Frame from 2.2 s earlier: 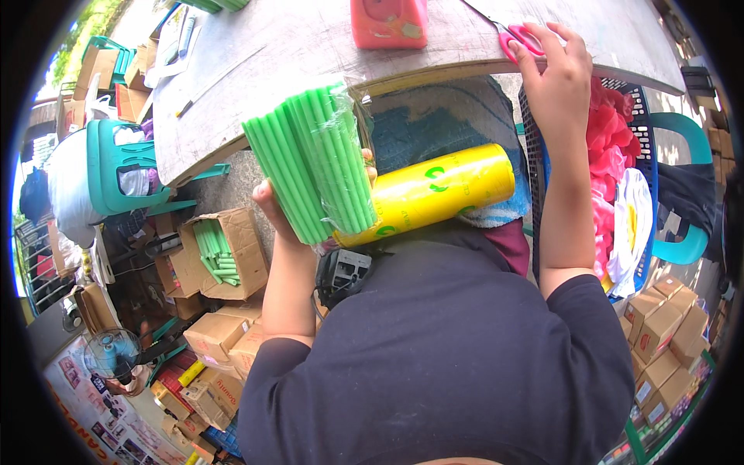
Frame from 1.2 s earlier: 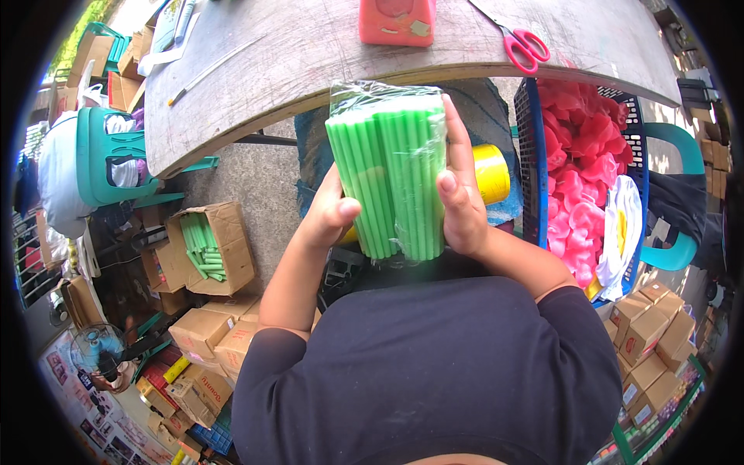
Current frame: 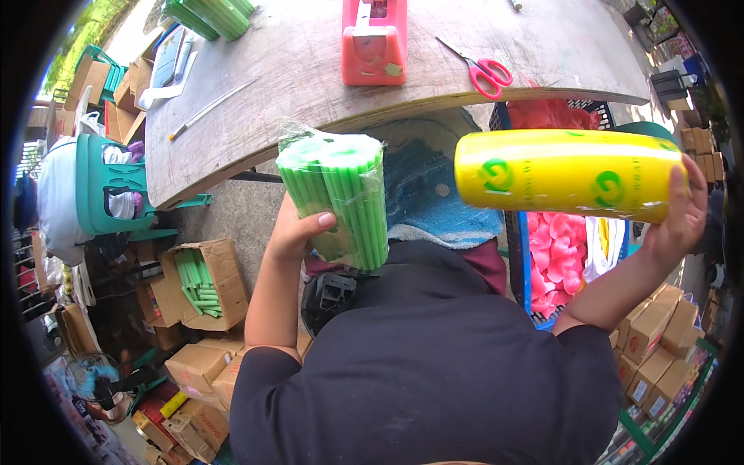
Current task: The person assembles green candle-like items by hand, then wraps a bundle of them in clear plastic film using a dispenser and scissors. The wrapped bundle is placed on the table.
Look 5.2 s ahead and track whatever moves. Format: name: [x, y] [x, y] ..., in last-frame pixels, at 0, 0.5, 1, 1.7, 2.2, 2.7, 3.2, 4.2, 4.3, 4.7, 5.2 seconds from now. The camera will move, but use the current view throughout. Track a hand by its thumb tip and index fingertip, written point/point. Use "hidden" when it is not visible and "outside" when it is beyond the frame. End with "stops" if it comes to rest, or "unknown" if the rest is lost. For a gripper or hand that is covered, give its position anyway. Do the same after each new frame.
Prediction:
bundle of green candles in clear film: [337, 195] [388, 201] [390, 208] [329, 209] [328, 210] [327, 203] [325, 207] [326, 214] stops
yellow roll of plastic film: [567, 173] [573, 111] [569, 38] stops
left hand: [329, 216]/[345, 169] [389, 230]/[376, 180] [388, 238]/[373, 191] [319, 220]/[338, 208] [305, 231]/[305, 193] [349, 210]/[345, 177] [333, 197]/[321, 180] [346, 171]/[345, 170] [344, 166]/[344, 167] [343, 180]/[342, 176] [348, 190]/[342, 179]

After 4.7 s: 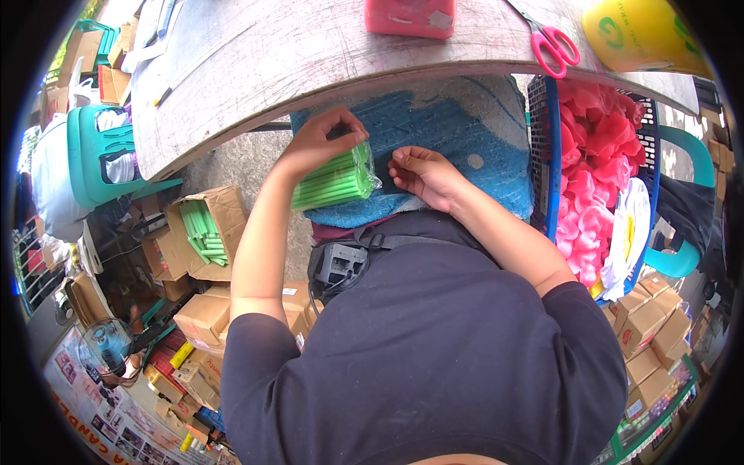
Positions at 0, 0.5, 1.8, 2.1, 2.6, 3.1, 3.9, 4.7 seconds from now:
pink tape dispenser: [409, 13] [409, 13] [409, 13] [409, 13] [409, 13] [409, 13] [409, 13] outside
left hand: [360, 139]/[359, 133] [365, 151]/[358, 137] [364, 128]/[357, 108] [360, 123]/[364, 109] [369, 168]/[358, 141] [365, 182]/[356, 142] [367, 187]/[363, 146] [368, 187]/[365, 146]
right hand: [394, 153]/[390, 159] [380, 173]/[382, 173] [376, 151]/[376, 151] [376, 159]/[372, 159] [374, 172]/[374, 169] [480, 43]/[489, 25] outside [455, 14]/outside

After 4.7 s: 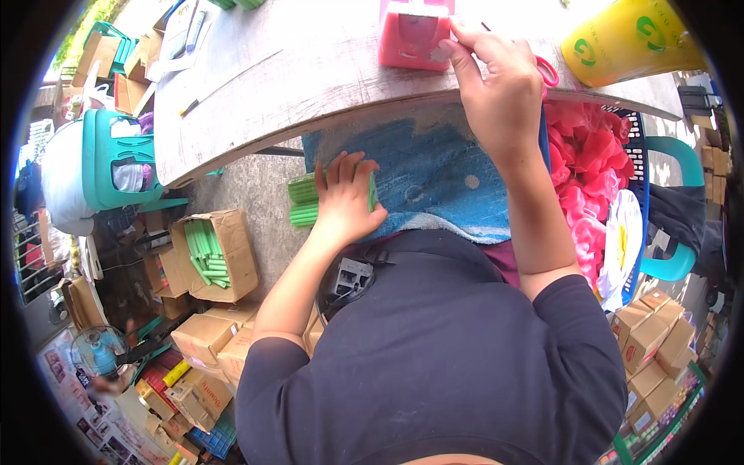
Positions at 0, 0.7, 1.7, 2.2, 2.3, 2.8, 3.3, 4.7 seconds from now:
bundle of green candles in clear film: [331, 195] [341, 195] [408, 162] [416, 149] [413, 148] [406, 201] [422, 220] [391, 216]
pink tape dispenser: [415, 31] [419, 19] [419, 19] [419, 19] [417, 14] [417, 31] stops
left hand: [373, 206]/[371, 167] [360, 219]/[356, 157] [426, 221]/[373, 88] [440, 202]/[401, 89] [442, 202]/[398, 88] [415, 256]/[416, 139] [422, 259]/[439, 170] [404, 260]/[410, 181]
right hand: [449, 47]/[448, 33] [369, 210]/[377, 209] [478, 30]/[484, 25] [411, 21]/outside [418, 38]/[438, 15] [441, 149]/[430, 62] [447, 192]/[426, 138] [485, 147]/[507, 122]

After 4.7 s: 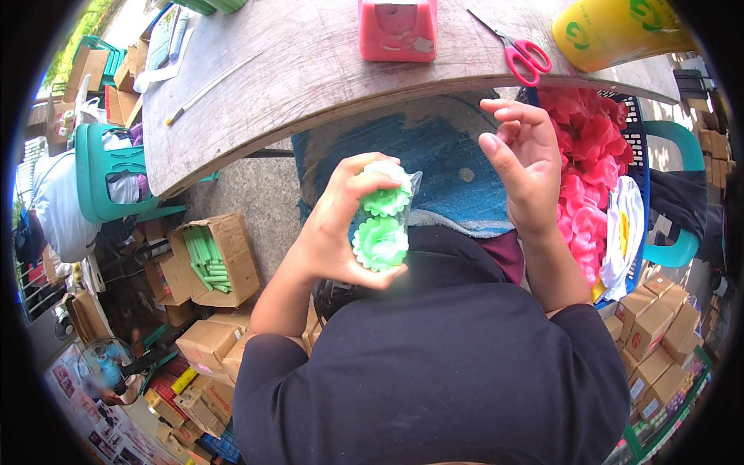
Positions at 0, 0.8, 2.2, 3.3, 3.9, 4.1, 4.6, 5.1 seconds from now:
bundle of green candles in clear film: [382, 219] [378, 224] [385, 215] [376, 230] [382, 228] [357, 220] [401, 230] [379, 175]
left hand: [398, 262]/[399, 181] [397, 270]/[383, 165] [408, 269]/[385, 154] [400, 286]/[376, 206] [420, 287]/[370, 204] [397, 297]/[308, 149] [318, 269]/[401, 197] [382, 205]/[355, 150]
right hand: [478, 141]/[500, 114] outside [404, 201]/[378, 141] [398, 211]/[410, 177] [422, 263]/[383, 146] [408, 242]/[382, 154] [424, 157]/[407, 174] [413, 203]/[409, 144]

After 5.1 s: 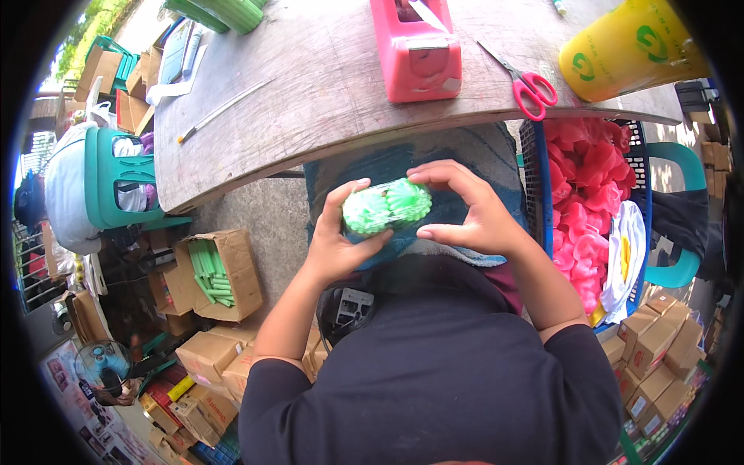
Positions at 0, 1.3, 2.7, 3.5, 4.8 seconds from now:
bundle of green candles in clear film: [387, 207] [369, 232] [365, 238] [372, 237] [382, 237]
left hand: [388, 234]/[364, 181] [350, 262]/[337, 256] [337, 231]/[330, 224] [371, 261]/[361, 254] [361, 220]/[349, 220]
right hand: [419, 235]/[416, 177] [401, 268]/[391, 265] [399, 230]/[394, 219] [396, 229]/[395, 226] [399, 212]/[400, 203]

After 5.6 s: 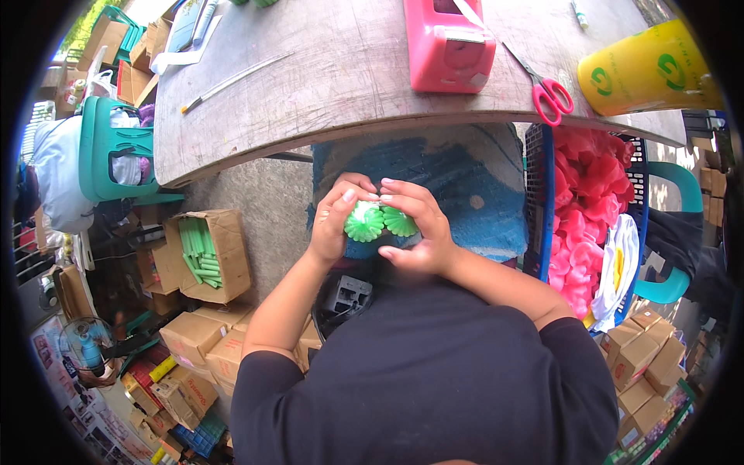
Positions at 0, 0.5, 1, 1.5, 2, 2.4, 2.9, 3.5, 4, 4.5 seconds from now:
bundle of green candles in clear film: [380, 220] [378, 208] [361, 210] [357, 218] [362, 219] [352, 219] [340, 217] [339, 204] [336, 202] [331, 199]
left hand: [347, 195]/[374, 202] [366, 225]/[352, 175] [372, 217]/[359, 181] [380, 242]/[366, 187] [376, 253]/[362, 175] [351, 258]/[365, 177] [339, 257]/[351, 176] [341, 204]/[324, 190] [348, 211]/[325, 174] [346, 224]/[310, 183]
right hand: [380, 249]/[383, 200] [364, 231]/[384, 185] [366, 227]/[372, 195] outside [457, 76]/[485, 45] [494, 75]/[498, 53] [357, 200]/[356, 178] [400, 178]/[404, 159] [478, 22]/[507, 2] [497, 80]/[498, 60]

